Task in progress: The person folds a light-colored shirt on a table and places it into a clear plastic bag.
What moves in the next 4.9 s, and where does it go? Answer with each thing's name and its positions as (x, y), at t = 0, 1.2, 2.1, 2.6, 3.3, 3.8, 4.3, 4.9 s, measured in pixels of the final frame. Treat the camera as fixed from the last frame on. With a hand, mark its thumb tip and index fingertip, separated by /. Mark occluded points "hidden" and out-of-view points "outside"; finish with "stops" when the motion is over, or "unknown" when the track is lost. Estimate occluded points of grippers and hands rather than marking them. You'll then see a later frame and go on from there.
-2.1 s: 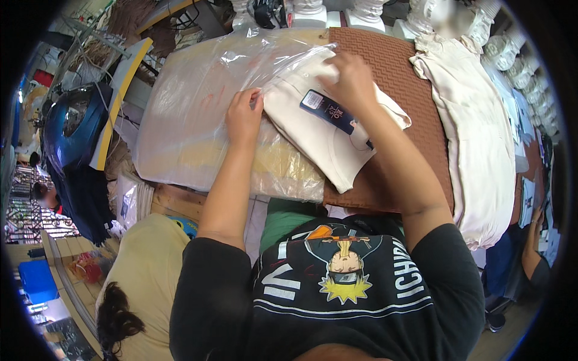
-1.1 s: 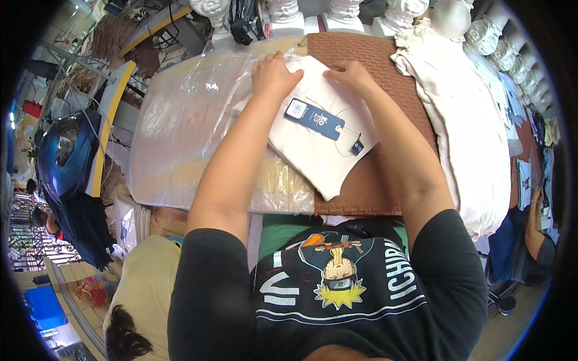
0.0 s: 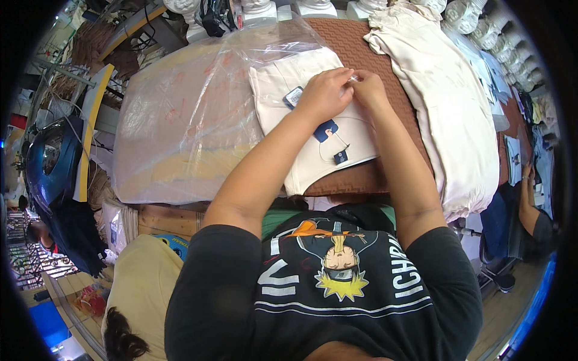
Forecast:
folded cream shirt with blue tag: (312, 125) (312, 125) (284, 123) (311, 129) stops
clear plastic bag: (280, 52) (284, 63) (268, 64) (301, 66) (304, 80) (301, 67) stops
left hand: (349, 88)/(353, 72) (243, 95)/(239, 95) (238, 71)/(231, 82) (253, 66)/(258, 70) (272, 122)/(273, 99) (254, 98)/(250, 91) (267, 99)/(263, 88) (271, 95)/(262, 81)
right hand: (345, 80)/(348, 74) (375, 105)/(378, 103) (324, 78)/(327, 84) (340, 94)/(340, 98) (360, 140)/(367, 124) (306, 89)/(307, 80) (304, 80)/(308, 75) (270, 88)/(268, 84)

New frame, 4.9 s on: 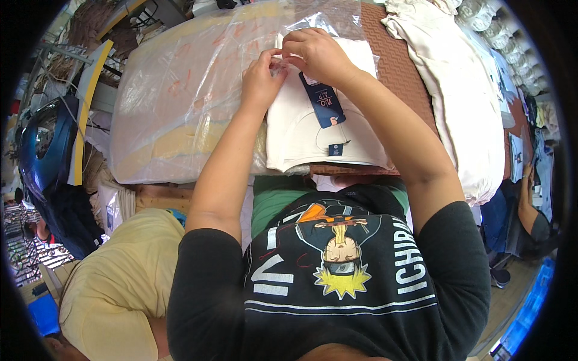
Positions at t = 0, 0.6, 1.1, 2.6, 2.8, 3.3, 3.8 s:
folded cream shirt with blue tag: (325, 106) (325, 106) (330, 101) (318, 102) (314, 105) (307, 103) (347, 118)
clear plastic bag: (323, 41) (328, 56) (338, 52) (324, 53) (323, 50) (308, 49) (359, 59)
left hand: (288, 69)/(279, 53) (286, 111)/(284, 94) (340, 91)/(349, 80) (267, 86)/(258, 96) (277, 51)/(260, 60) (263, 42)/(266, 47) (317, 109)/(316, 82)
right hand: (289, 61)/(288, 56) (409, 89)/(408, 85) (375, 116)/(375, 109) (359, 114)/(340, 115) (353, 117)/(340, 115) (343, 110)/(333, 109) (383, 134)/(370, 131)

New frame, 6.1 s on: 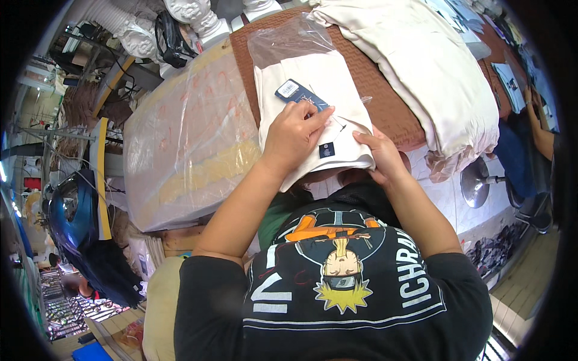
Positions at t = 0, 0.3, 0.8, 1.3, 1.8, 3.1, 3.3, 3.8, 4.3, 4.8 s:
folded cream shirt with blue tag: (312, 108) (298, 91) (292, 89) (292, 99) (277, 88) (255, 78) (265, 91) (254, 98) (260, 103) (260, 103)
clear plastic bag: (300, 72) (291, 61) (287, 65) (286, 82) (270, 78) (255, 77) (266, 90) (260, 101) (261, 102) (269, 115)
left hand: (323, 125)/(333, 111) (310, 120)/(322, 106) (266, 125)/(272, 111) (274, 137)/(279, 122) (271, 139)/(271, 125) (292, 105)/(292, 97) (315, 125)/(315, 114) (315, 148)/(319, 134) (301, 147)/(305, 132) (277, 178)/(281, 146)
right hand: (354, 131)/(345, 118) (335, 108)/(328, 97) (347, 111)/(340, 104) (326, 138)/(320, 143) (298, 121)/(294, 123) (288, 105)/(281, 105) (306, 120)/(296, 120) (285, 123)/(283, 127) (326, 130)/(329, 115) (329, 120)/(324, 103)

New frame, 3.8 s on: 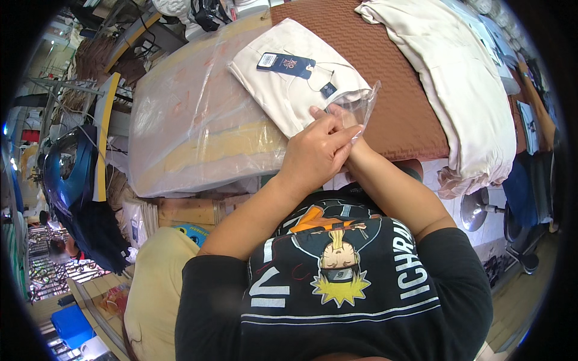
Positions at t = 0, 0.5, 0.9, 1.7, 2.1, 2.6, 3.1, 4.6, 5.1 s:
folded cream shirt with blue tag: (296, 77) (302, 83) (302, 83) (302, 83) (302, 83) (306, 83) (283, 86) (285, 88) (276, 88)
clear plastic bag: (303, 81) (303, 82) (306, 97) (309, 99) (307, 94) (314, 89) (287, 94) (295, 97) (290, 98)
left hand: (350, 142)/(358, 128) (335, 138)/(342, 123) (306, 165)/(315, 133) (364, 197)/(374, 174) (356, 125)/(357, 91) (376, 110)/(372, 95) (283, 90)/(276, 67) (353, 135)/(344, 99) (340, 129)/(325, 100)
right hand: (317, 108)/(314, 112) (360, 125)/(367, 111) (363, 116)/(361, 97) (367, 101)/(372, 91) (379, 114)/(383, 111) (350, 111)/(341, 92) (326, 122)/(312, 105) (359, 111)/(360, 106) (355, 111)/(356, 106)

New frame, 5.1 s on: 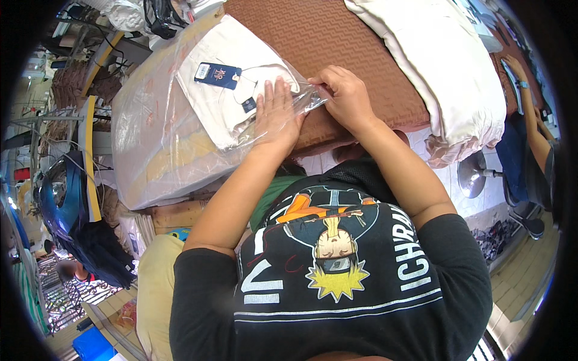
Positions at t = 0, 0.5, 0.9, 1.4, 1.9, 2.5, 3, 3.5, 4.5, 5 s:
folded cream shirt with blue tag: (233, 81) (229, 82) (230, 81) (224, 84) (258, 70) (276, 70) (283, 76) (298, 74) (318, 70) (313, 68)
clear plastic bag: (246, 88) (236, 89) (234, 87) (226, 96) (256, 82) (281, 72) (288, 73) (298, 73) (158, 126) (141, 118)
left hand: (306, 111)/(286, 84) (301, 103)/(292, 81) (286, 95)/(282, 92) (289, 133)/(283, 119) (272, 153)/(271, 141) (214, 70)/(207, 70) (212, 81)/(216, 84) (216, 80)/(218, 81) (139, 158)/(138, 158) (141, 131)/(127, 131)
right hand: (316, 89)/(316, 84) (313, 96)/(314, 91) (303, 95)/(305, 88) (293, 97)/(292, 91) (337, 46)/(339, 43) (357, 73)/(349, 70) (346, 60)/(343, 63) (333, 62)/(334, 56) (375, 60)/(377, 64) (380, 59)/(379, 62)

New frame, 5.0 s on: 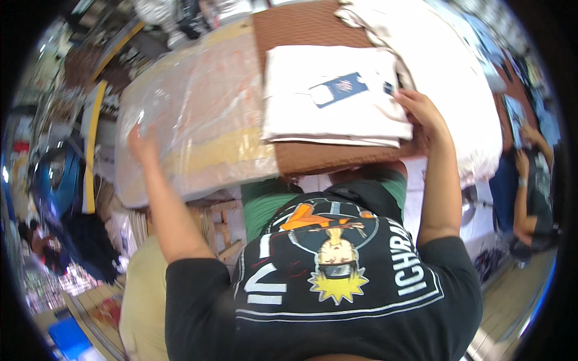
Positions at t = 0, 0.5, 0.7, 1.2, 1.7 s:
clear plastic bag: (154, 113) (164, 101) (159, 99) (179, 85) (199, 85)
left hand: (152, 125)/(137, 123) (187, 108)/(174, 104) (178, 106)/(174, 104) (194, 98)/(190, 93) (253, 91)/(244, 81)
right hand: (395, 94)/(393, 97) (401, 95)/(400, 92) (402, 93)/(400, 89) (399, 102)/(396, 101) (396, 108)/(396, 107)

